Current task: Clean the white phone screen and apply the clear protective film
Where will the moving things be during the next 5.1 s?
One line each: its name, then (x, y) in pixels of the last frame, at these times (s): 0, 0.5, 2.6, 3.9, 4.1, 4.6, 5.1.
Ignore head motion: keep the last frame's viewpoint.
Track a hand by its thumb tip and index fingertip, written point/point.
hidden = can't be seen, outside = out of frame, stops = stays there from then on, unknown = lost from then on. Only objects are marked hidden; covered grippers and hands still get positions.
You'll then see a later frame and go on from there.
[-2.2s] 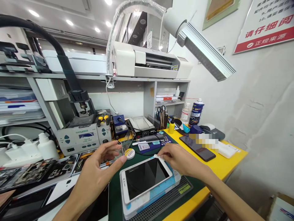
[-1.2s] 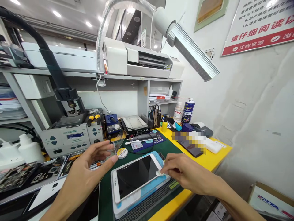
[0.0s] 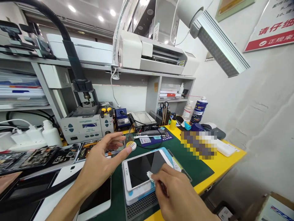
small white cleaning wipe: (150, 176) (130, 186) (141, 155) (161, 156) (164, 161) (167, 167) (156, 174)
right hand: (157, 184)/(150, 188) (136, 207)/(131, 201) (150, 154)/(143, 157) (170, 154)/(162, 159) (173, 159)/(164, 163) (178, 169)/(171, 176) (165, 180)/(159, 189)

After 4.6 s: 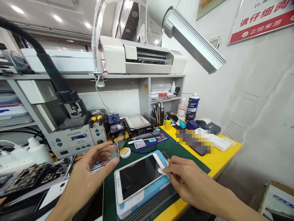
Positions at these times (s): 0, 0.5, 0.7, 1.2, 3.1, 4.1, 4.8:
small white cleaning wipe: (161, 171) (151, 180) (139, 188) (108, 218) (124, 154) stops
clear protective film: (109, 153) (109, 154) (109, 155) (100, 148) (141, 161) (143, 169) (143, 173)
left hand: (116, 157)/(110, 144) (117, 157)/(111, 144) (117, 158)/(111, 144) (108, 153)/(103, 141) (125, 174)/(121, 148) (119, 191)/(114, 160) (115, 207)/(118, 167)
right hand: (171, 173)/(165, 181) (158, 187)/(153, 197) (144, 201)/(137, 203) (115, 209)/(103, 218) (154, 166)/(139, 144) (165, 169)/(148, 147) (166, 174)/(151, 152)

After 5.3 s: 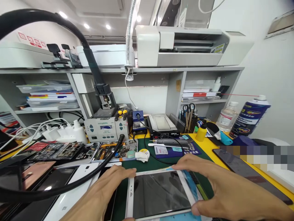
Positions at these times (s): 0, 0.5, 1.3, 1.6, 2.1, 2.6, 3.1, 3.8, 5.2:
left hand: (125, 211)/(133, 169) (130, 203)/(136, 169) outside/(133, 172) (117, 196)/(131, 176) (112, 193)/(134, 190) (113, 193)/(136, 191) stops
right hand: (195, 213)/(174, 168) (196, 216)/(173, 171) (190, 202)/(177, 167) (191, 203)/(177, 169) (193, 203)/(178, 170) (192, 201)/(178, 168) (191, 202)/(177, 169) (194, 202)/(179, 169) (192, 201)/(178, 169)

